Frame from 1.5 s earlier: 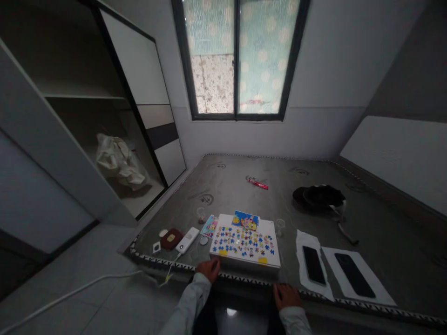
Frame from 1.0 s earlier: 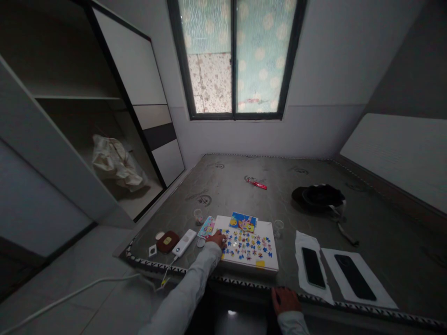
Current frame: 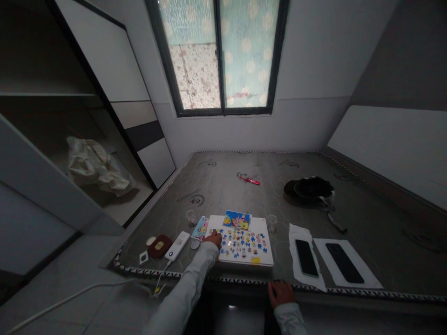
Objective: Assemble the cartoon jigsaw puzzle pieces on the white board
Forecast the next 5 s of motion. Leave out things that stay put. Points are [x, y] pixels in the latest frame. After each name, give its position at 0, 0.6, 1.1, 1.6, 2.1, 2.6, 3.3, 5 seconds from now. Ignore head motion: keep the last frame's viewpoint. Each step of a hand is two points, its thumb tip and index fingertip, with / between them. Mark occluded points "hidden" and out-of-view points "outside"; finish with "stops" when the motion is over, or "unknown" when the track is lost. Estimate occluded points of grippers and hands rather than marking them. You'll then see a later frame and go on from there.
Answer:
left hand: [219, 246]/[220, 241] [219, 245]/[222, 241] [224, 248]/[227, 243] [226, 259]/[228, 256] [222, 259]/[226, 257] [224, 259]/[227, 257] [228, 259]/[233, 259] [233, 258]/[236, 261]

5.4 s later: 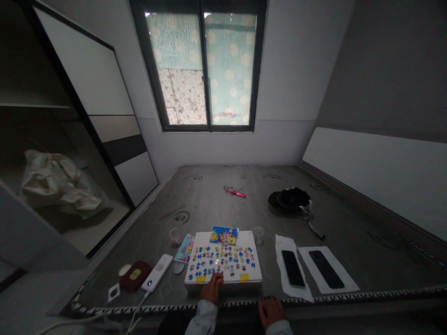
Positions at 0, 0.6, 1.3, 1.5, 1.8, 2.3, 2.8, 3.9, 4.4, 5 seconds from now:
left hand: [218, 279]/[222, 280] [225, 283]/[224, 282] [228, 282]/[225, 280] [228, 282]/[225, 280] [226, 282]/[224, 279] stops

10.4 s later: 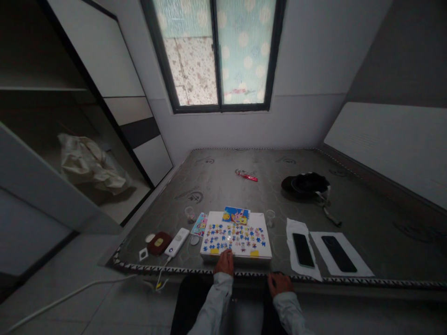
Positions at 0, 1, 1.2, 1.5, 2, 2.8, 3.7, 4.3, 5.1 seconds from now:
small cartoon jigsaw piece: [231, 249] [232, 250] [233, 251] [234, 251] [234, 253] [235, 254] [235, 256] stops
left hand: [229, 254]/[231, 251] [230, 254]/[235, 253] [230, 254]/[234, 253] [232, 256]/[235, 253] [234, 258]/[235, 255] [234, 259]/[234, 253] [236, 260]/[233, 259] stops

